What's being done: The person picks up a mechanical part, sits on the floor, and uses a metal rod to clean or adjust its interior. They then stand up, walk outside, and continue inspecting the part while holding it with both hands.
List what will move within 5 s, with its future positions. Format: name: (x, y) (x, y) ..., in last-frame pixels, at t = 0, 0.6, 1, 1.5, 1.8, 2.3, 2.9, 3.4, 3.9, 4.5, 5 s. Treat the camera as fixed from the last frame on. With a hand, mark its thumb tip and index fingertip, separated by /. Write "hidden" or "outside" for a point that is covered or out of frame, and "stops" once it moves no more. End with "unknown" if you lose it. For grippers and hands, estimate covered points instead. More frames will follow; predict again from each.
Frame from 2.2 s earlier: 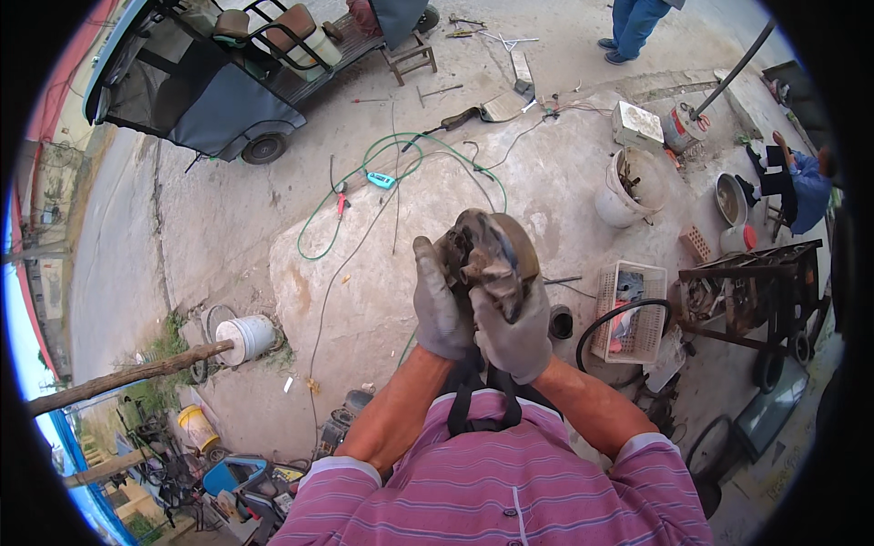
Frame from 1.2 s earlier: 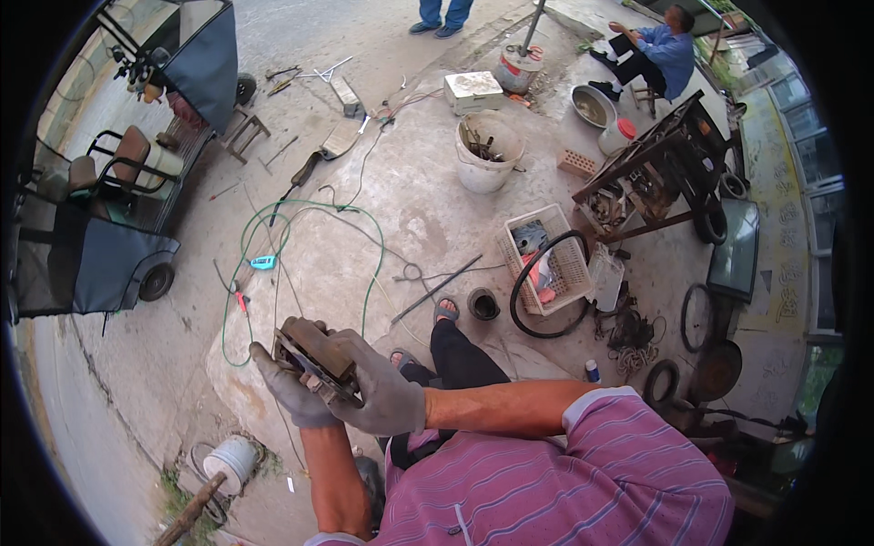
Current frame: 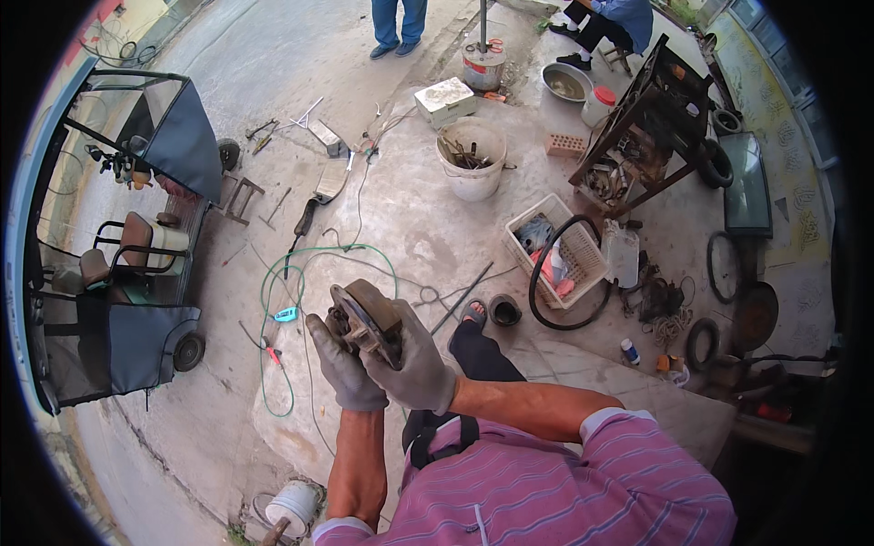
round metal drum brake plate: (366, 325) (424, 199) (445, 150) (416, 118) (436, 108) (465, 121) (504, 168) (509, 175) stops
left hand: (305, 322)/(348, 292) (357, 169)/(399, 173) (400, 123)/(427, 136) (395, 115)/(398, 116) (427, 123)/(416, 92) (441, 106)/(455, 122) (464, 181)/(460, 189) (476, 176)/(478, 184) (474, 163)/(470, 172) (457, 214)/(460, 216) (463, 208)/(464, 209)
right hand: (365, 353)/(367, 313) (423, 211)/(430, 184) (445, 156)/(452, 141) (408, 117)/(419, 112) (427, 108)/(445, 101) (466, 118)/(470, 118) (508, 171)/(511, 168) (515, 174)/(513, 177) stops

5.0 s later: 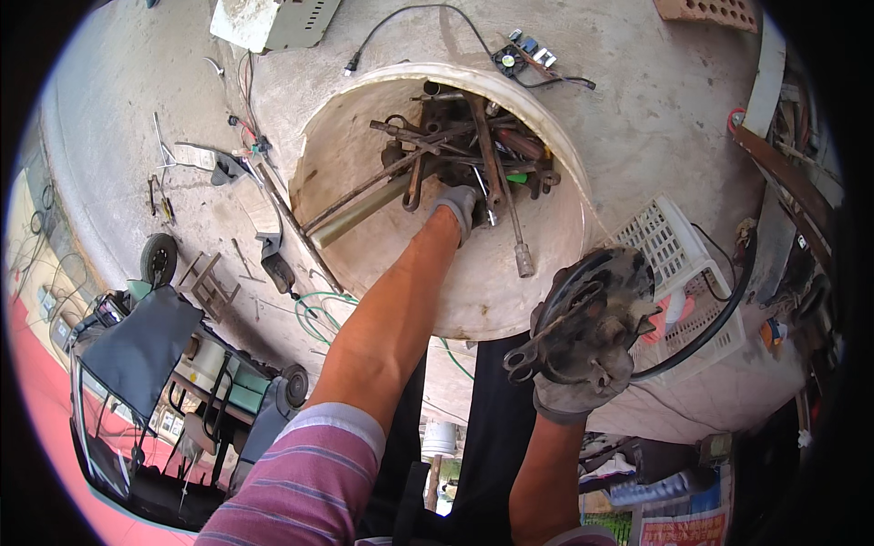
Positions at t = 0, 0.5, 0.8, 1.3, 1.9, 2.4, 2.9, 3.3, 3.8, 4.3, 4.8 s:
round metal drum brake plate: (595, 318) (624, 333) (624, 320) (614, 301) (613, 286) (644, 289) (671, 300) (484, 382) (81, 418) (41, 281) (19, 227)
short metal pipe: hidden (467, 265) (480, 336) (511, 370) (555, 398) (631, 449) (596, 440) (324, 543) (145, 493) (70, 353) (21, 273)
claw hammer with pale handle: (366, 209) (366, 209) (366, 209) (366, 209) (387, 196) (398, 286) (363, 365) (262, 382) (254, 414) (275, 413) (189, 316)
left hand: (477, 190)/(481, 191) (447, 263)/(452, 243) (449, 342)/(464, 304) (445, 306)/(441, 263) (387, 216)/(390, 188) (365, 328)/(362, 317) (309, 473)/(327, 438) (287, 405)/(296, 396) (269, 420)/(278, 417) (288, 414)/(294, 412) (199, 332)/(215, 328)
right hand: (608, 350)/(607, 280) (642, 368)/(636, 278) (653, 369)/(641, 249) (646, 344)/(592, 261) (649, 329)/(590, 241) (676, 328)/(638, 260) (681, 326)/(671, 288) (542, 407)/(459, 414) (105, 458)/(94, 443) (36, 283)/(45, 291) unknown

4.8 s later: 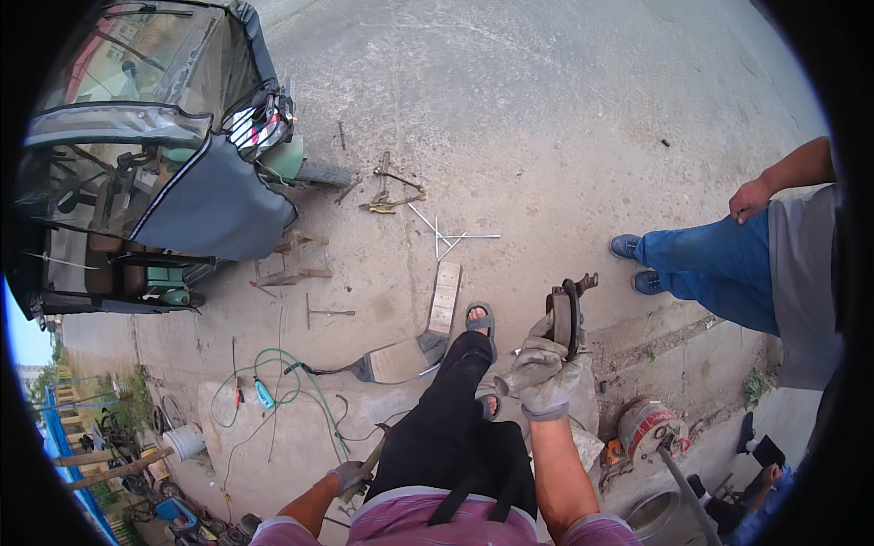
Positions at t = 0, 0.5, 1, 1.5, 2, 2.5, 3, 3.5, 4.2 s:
round metal drum brake plate: (567, 318) (491, 128) (443, 97) (441, 170) stops
short metal pipe: (519, 381) (473, 128) (445, 74) (443, 155) (459, 170) stops
claw hammer with pale handle: (373, 457) (411, 346) (444, 216) (475, 224) (473, 218) (441, 203) (446, 203) (441, 201) (449, 200)
left hand: (371, 476)/(369, 473) (419, 375)/(417, 373) (459, 226)/(448, 229) (488, 226)/(488, 228) (476, 213)/(484, 212) (456, 200)/(456, 205) stops
right hand: (583, 332)/(559, 313) (513, 124)/(490, 137) (450, 91)/(450, 107) (443, 168)/(443, 173) (444, 174)/(443, 178) stops

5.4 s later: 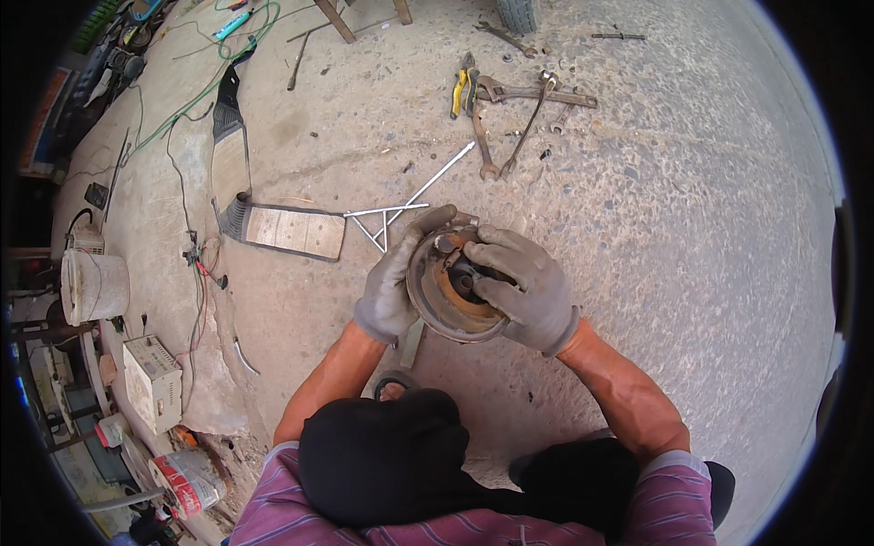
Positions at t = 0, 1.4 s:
left hand: (412, 229)/(449, 212) (446, 249)/(455, 222)
right hand: (490, 299)/(482, 284) (492, 309)/(481, 227)

